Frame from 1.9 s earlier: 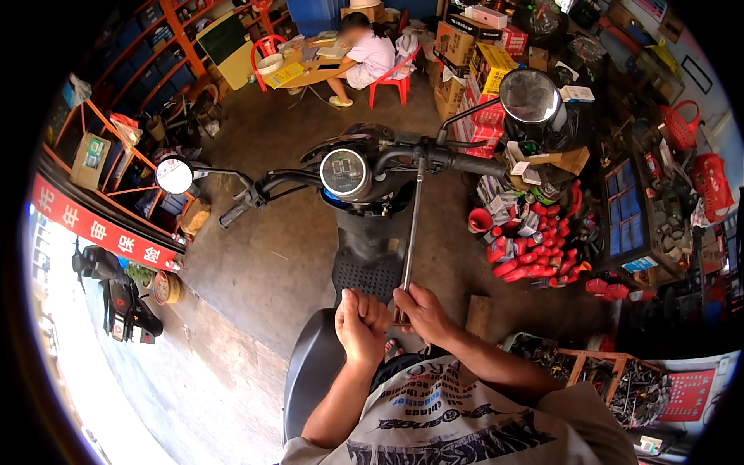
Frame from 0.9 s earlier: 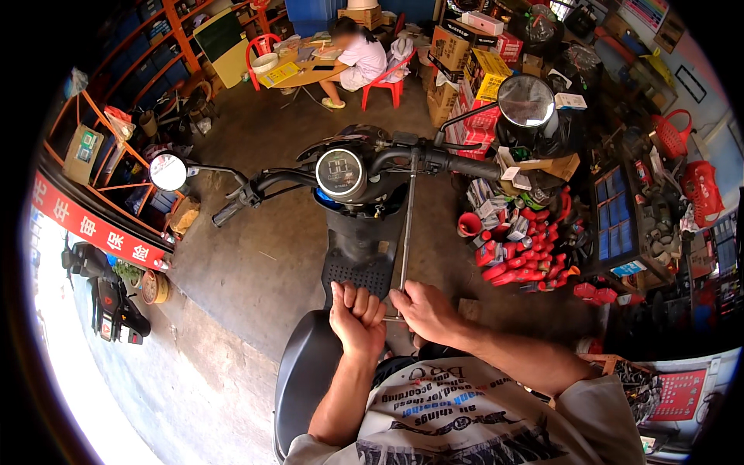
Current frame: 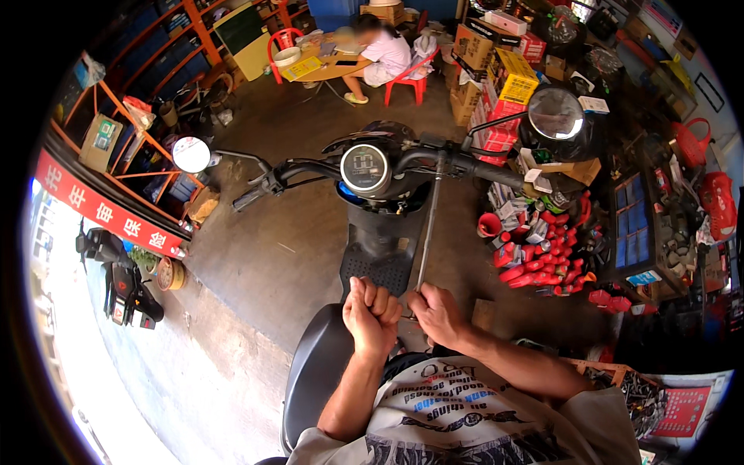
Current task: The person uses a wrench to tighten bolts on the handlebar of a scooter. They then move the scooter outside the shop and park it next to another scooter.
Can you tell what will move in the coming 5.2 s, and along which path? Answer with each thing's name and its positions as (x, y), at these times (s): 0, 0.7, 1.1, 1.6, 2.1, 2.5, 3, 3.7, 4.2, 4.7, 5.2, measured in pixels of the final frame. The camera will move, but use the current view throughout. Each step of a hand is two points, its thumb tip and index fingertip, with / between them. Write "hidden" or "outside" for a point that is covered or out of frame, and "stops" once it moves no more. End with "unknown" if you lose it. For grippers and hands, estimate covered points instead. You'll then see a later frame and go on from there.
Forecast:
right hand: (412, 303)/(414, 304) (411, 306)/(413, 305) (407, 297)/(413, 304) (406, 299)/(412, 304) (411, 296)/(420, 306) (413, 303)/(411, 301) (415, 294)/(422, 301) (420, 287)/(422, 298) stops

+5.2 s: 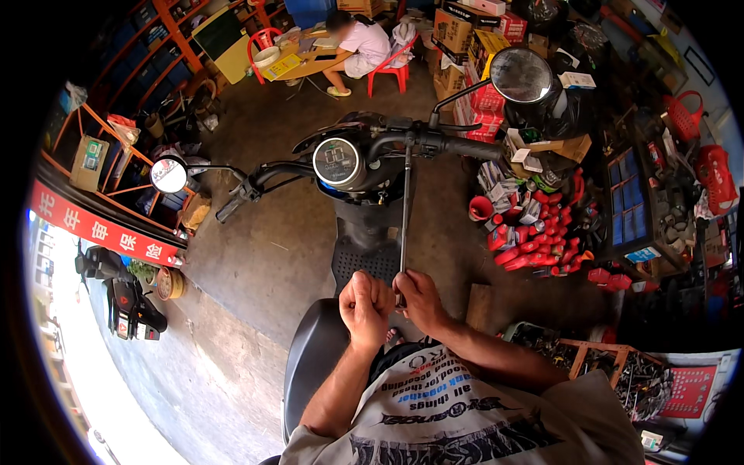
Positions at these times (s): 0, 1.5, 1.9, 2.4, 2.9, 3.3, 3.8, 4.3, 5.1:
metal T-handle socket wrench: (405, 226) (408, 222) (410, 222) (414, 237) (451, 330) (467, 362) (641, 402) (631, 396) hidden
left hand: (358, 273)/(367, 301) (368, 274)/(374, 303) (369, 273)/(373, 302) (375, 298)/(376, 290) (393, 329)/(400, 337) (439, 321)/(443, 315) (459, 365)/(457, 356) (433, 378)/(431, 376) (431, 421)/(428, 418)
right hand: (399, 277)/(396, 294) (402, 274)/(399, 293) (402, 273)/(399, 292) (400, 291)/(400, 301) (505, 297)/(499, 298) (496, 380)/(490, 391) (627, 405)/(621, 406) (618, 399)/(620, 399) (519, 379)/(515, 376)

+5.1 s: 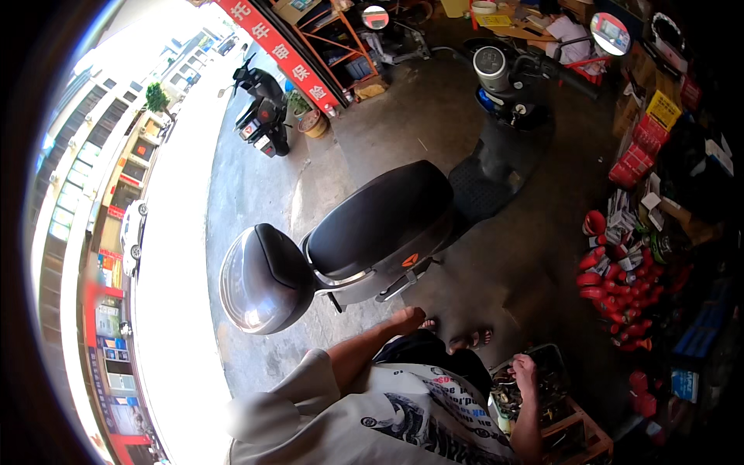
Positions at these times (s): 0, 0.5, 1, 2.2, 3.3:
left hand: (420, 323)/(421, 321) (354, 370)/(357, 370) (318, 402)/(322, 400) (280, 280)/(284, 281) (318, 162)/(322, 162)
right hand: (516, 361)/(515, 357) (341, 270)/(346, 262) (276, 219)/(292, 215) (290, 225)/(310, 232) (340, 192)/(343, 198)

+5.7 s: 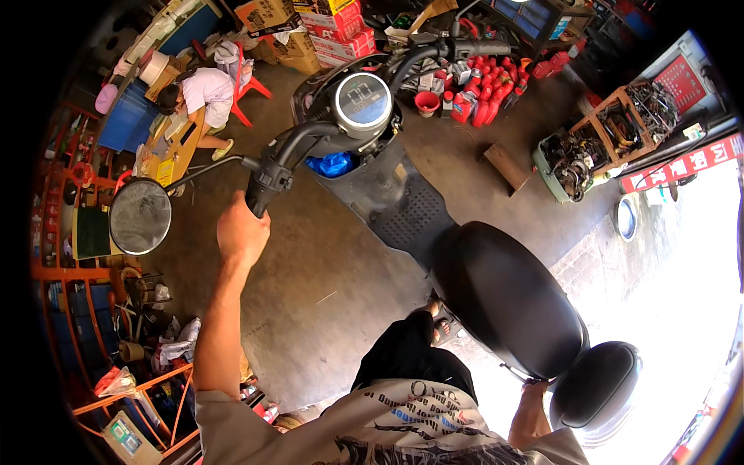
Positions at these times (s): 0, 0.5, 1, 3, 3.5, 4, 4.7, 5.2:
dark grey scooter with round speedometer and top box: (424, 232) (422, 233) (412, 227) (370, 157) (339, 138) (351, 174) (420, 149) (406, 160)
left hand: (258, 210)/(247, 206) (251, 199)/(238, 193) (253, 196)/(240, 188) (242, 188)/(233, 176) (239, 199)/(231, 185) (248, 204)/(238, 192) (264, 175)/(249, 165) (265, 179)/(248, 172)

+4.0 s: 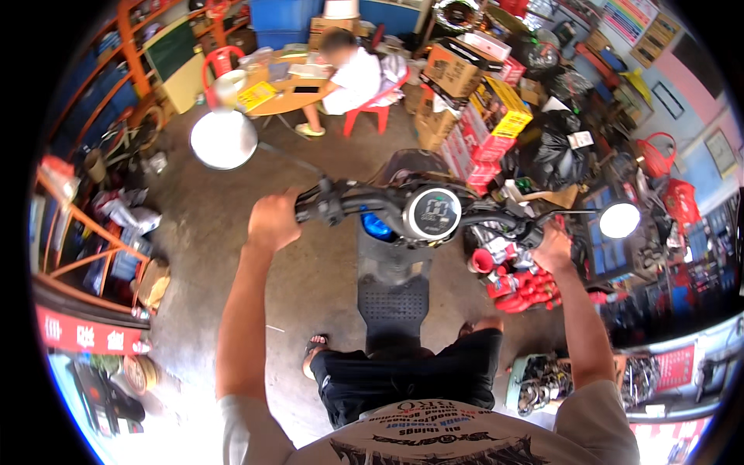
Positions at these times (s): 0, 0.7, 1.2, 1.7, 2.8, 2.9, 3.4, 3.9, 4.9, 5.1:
dark grey scooter with round speedometer and top box: (394, 291) (458, 314) (442, 315) (436, 316) (468, 329) (469, 329) (471, 328) (448, 320) (432, 321) (426, 318)
left hand: (292, 222)/(293, 203) (329, 220)/(326, 197) (327, 224)/(319, 201) (328, 228)/(323, 208) (328, 229)/(320, 212) (328, 228)/(321, 211) (327, 225)/(321, 206) (329, 229)/(323, 209) (331, 229)/(328, 200) (333, 230)/(333, 201)
right hand: (535, 245)/(542, 225) (544, 251)/(544, 231) (544, 252)/(546, 229) (540, 251)/(553, 227) (638, 213)/(625, 212) (638, 215)/(625, 214) (638, 220)/(625, 218) (546, 263)/(561, 239) (543, 259)/(551, 233) (543, 258)/(554, 234)

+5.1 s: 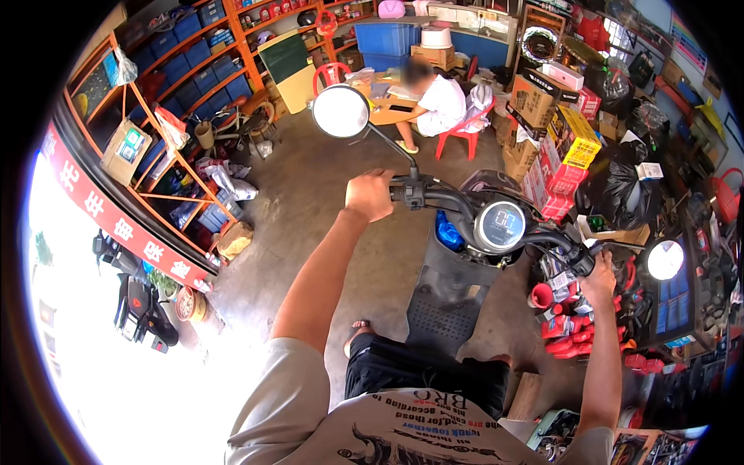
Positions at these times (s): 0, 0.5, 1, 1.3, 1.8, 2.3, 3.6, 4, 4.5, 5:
dark grey scooter with round speedometer and top box: (449, 298) (472, 314) (459, 328) (407, 325) (404, 321) (269, 384) hidden hidden hidden hidden
left hand: (387, 197)/(391, 176) (387, 201)/(393, 181) (372, 216)/(378, 194) (362, 224)/(367, 202) (351, 233)/(353, 218) (201, 228)/(206, 204) unknown
right hand: (585, 277)/(598, 253) (570, 285)/(598, 264) (575, 302)/(591, 278) (574, 298)/(594, 276) (584, 288)/(597, 278) (608, 429)/(663, 372) unknown

